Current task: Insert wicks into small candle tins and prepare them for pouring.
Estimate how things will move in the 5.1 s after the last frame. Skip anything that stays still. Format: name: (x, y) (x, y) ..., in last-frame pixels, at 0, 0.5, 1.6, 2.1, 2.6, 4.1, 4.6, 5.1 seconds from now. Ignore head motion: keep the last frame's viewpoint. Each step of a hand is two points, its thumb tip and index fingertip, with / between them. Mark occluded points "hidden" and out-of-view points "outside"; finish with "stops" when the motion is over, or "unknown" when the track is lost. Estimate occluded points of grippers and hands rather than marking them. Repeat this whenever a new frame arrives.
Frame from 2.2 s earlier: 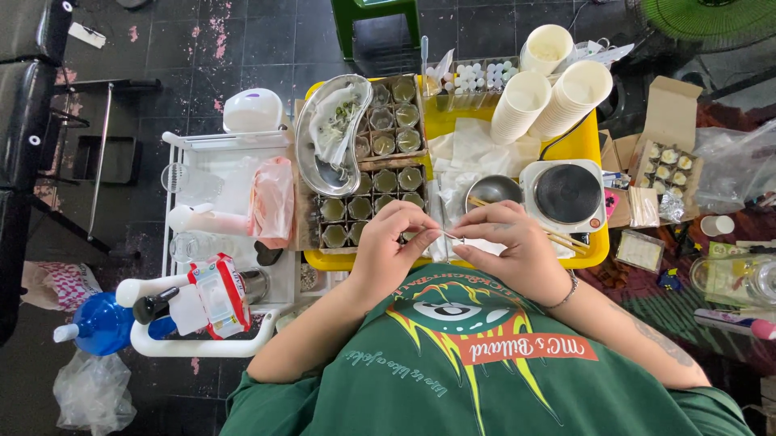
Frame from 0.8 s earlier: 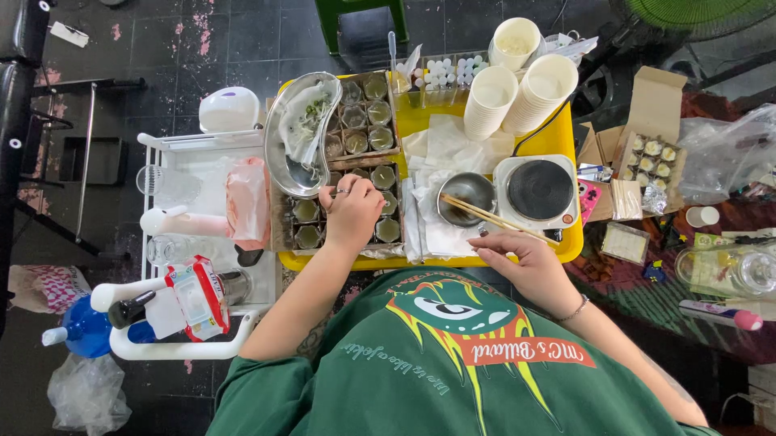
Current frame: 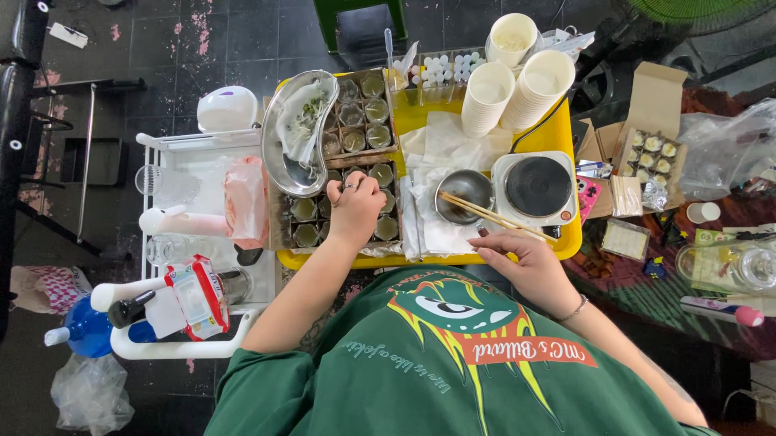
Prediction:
left hand: (381, 202)/(378, 207) (377, 201)/(379, 205) (361, 187)/(369, 182) (301, 142)/(301, 138) (321, 141)/(316, 129) (416, 228)/(416, 232) (418, 231)/(425, 239) (415, 239)/(415, 237)
right hand: (485, 254)/(474, 244) (486, 254)/(476, 244) (483, 254)/(472, 245) (481, 254)/(472, 245) (475, 256)/(467, 247) (422, 242)/(420, 215) (427, 248)/(425, 229) (435, 244)/(433, 225)

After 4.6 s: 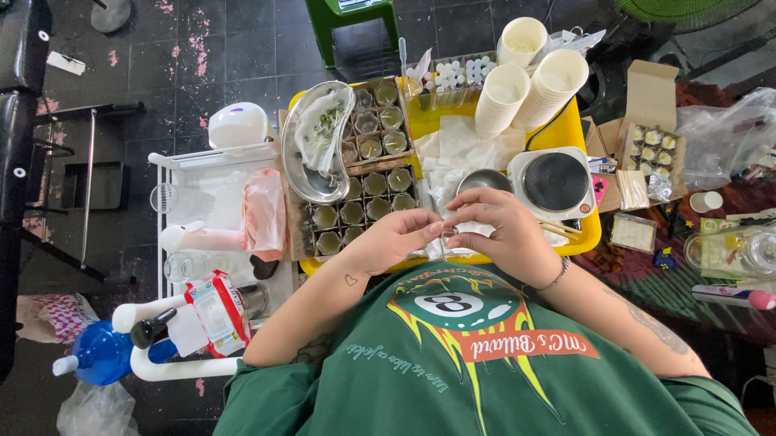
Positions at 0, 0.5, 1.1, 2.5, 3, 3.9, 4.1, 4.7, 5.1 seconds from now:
left hand: (439, 228)/(446, 236) (439, 235)/(437, 234) (437, 239)/(438, 232) (448, 232)/(445, 226) (444, 231)/(445, 234) (400, 228)/(393, 229) stops
right hand: (451, 243)/(449, 225) (458, 239)/(456, 220) (464, 234)/(461, 219) (470, 232)/(464, 224) (473, 230)/(456, 228) (503, 219)/(483, 216) (509, 218)/(486, 217) stops

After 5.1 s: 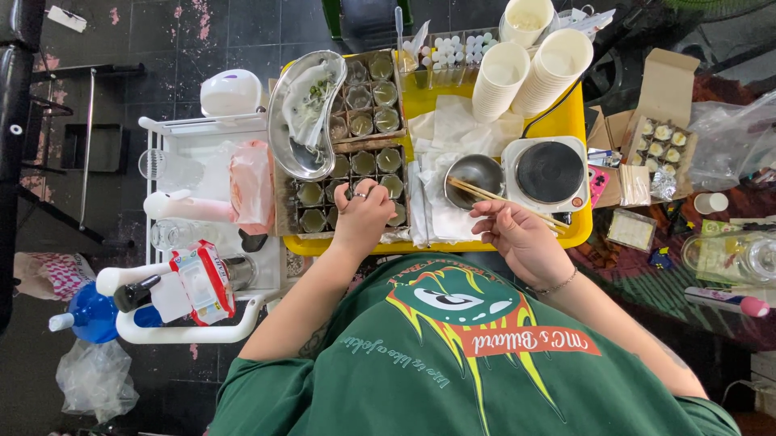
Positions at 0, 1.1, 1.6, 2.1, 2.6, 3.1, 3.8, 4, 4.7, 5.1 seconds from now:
short white candle wick with metal tab: hidden hidden hidden hidden hidden (315, 99) (378, 181) (387, 202) (447, 233) (458, 246)
left hand: (391, 215)/(384, 214) (380, 214)/(393, 213) (309, 152)/(316, 145) (323, 114)/(317, 111) (326, 106)/(320, 104) (309, 104)/(305, 104) (360, 180)/(364, 183) (378, 204)/(379, 208) (440, 238)/(451, 238) (452, 256)/(453, 258)
right hand: (503, 209)/(480, 208) (511, 205)/(482, 210) (508, 205)/(484, 208) (495, 213)/(475, 211) (489, 218)/(472, 212) (485, 216)/(466, 210) (399, 202)/(397, 177) (391, 214)/(391, 195) (455, 234)/(456, 224) (463, 239)/(466, 232)

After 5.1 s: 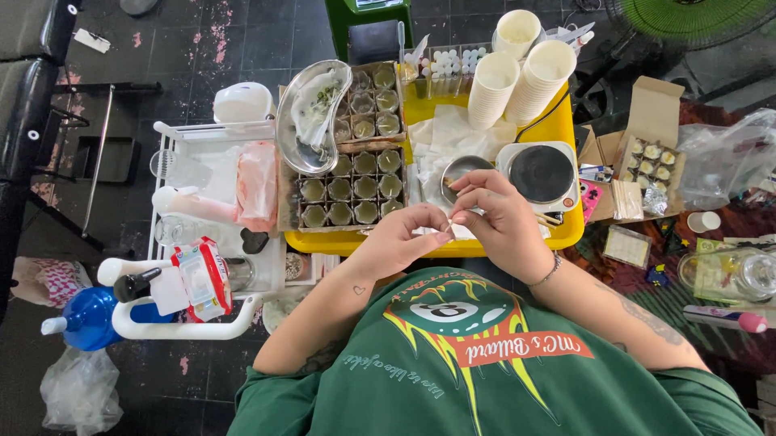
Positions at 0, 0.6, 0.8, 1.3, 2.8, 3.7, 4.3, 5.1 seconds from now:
short white candle wick with metal tab: (450, 226) (443, 242) (437, 242) (444, 241) (371, 160) (375, 166) (372, 166) hidden
left hand: (444, 236)/(445, 240) (440, 255)/(442, 246) (437, 253)/(438, 239) (444, 253)/(444, 241) (295, 204)/(294, 182) (293, 205)/(294, 183) (291, 208)/(291, 182) (278, 222)/(278, 199)
right hand: (455, 219)/(458, 211) (459, 245)/(449, 235) (456, 253)/(444, 242) (457, 243)/(449, 239) (372, 161)/(374, 156) (382, 168)/(379, 165) (380, 158)/(377, 153) (349, 118)/(348, 107)

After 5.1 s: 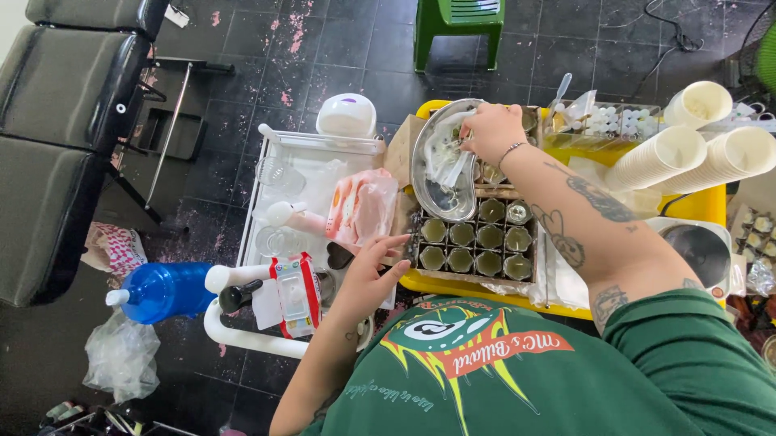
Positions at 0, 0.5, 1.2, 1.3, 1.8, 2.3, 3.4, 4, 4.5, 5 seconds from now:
short white candle wick with metal tab: hidden hidden (457, 170) (465, 185) (509, 242) (541, 251) (537, 294) (542, 289) hidden hidden
left hand: (407, 265)/(407, 239) (409, 265)/(408, 239) (431, 237)/(430, 216) (446, 225)/(444, 207) (512, 251)/(515, 235) (541, 255)/(538, 249) (546, 295)/(549, 289) (553, 296)/(549, 290) (488, 235)/(484, 233) (487, 229)/(480, 229)
right hand: (464, 152)/(465, 141) (457, 153)/(458, 148) (468, 170)/(476, 164) (480, 192)/(485, 188) (526, 253)/(524, 251) (555, 276)/(543, 246) (548, 311)/(544, 297) (570, 322)/(553, 294) (590, 327)/(576, 294) (586, 328)/(572, 296)

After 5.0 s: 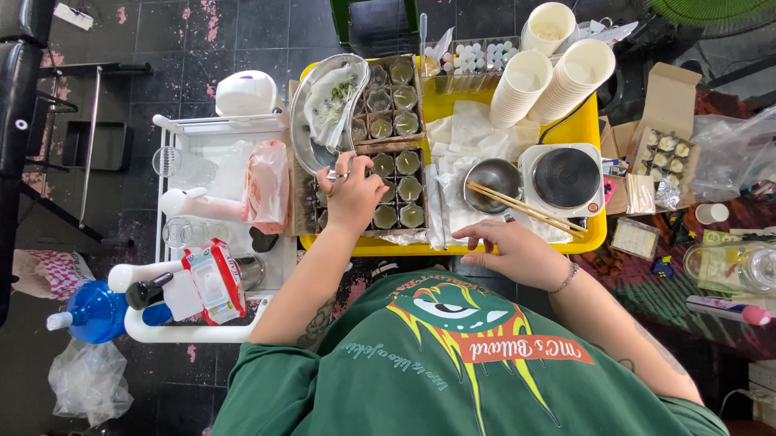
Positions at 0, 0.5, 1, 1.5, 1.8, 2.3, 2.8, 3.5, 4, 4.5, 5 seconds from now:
left hand: (384, 189)/(376, 189) (384, 190)/(376, 192) (387, 193)/(379, 192) (385, 188)/(378, 190) (386, 189)/(377, 193) (344, 191)/(339, 186) (325, 213)/(322, 207) (328, 205)/(326, 196) stops
right hand: (465, 262)/(453, 236) (464, 262)/(453, 237) (464, 261)/(454, 237) (462, 262)/(452, 239) (461, 260)/(451, 237) (431, 212)/(424, 195) (356, 108)/(360, 107) (365, 110)/(362, 98) (368, 109)/(362, 102) (360, 103)/(360, 97) (368, 99)/(367, 96)

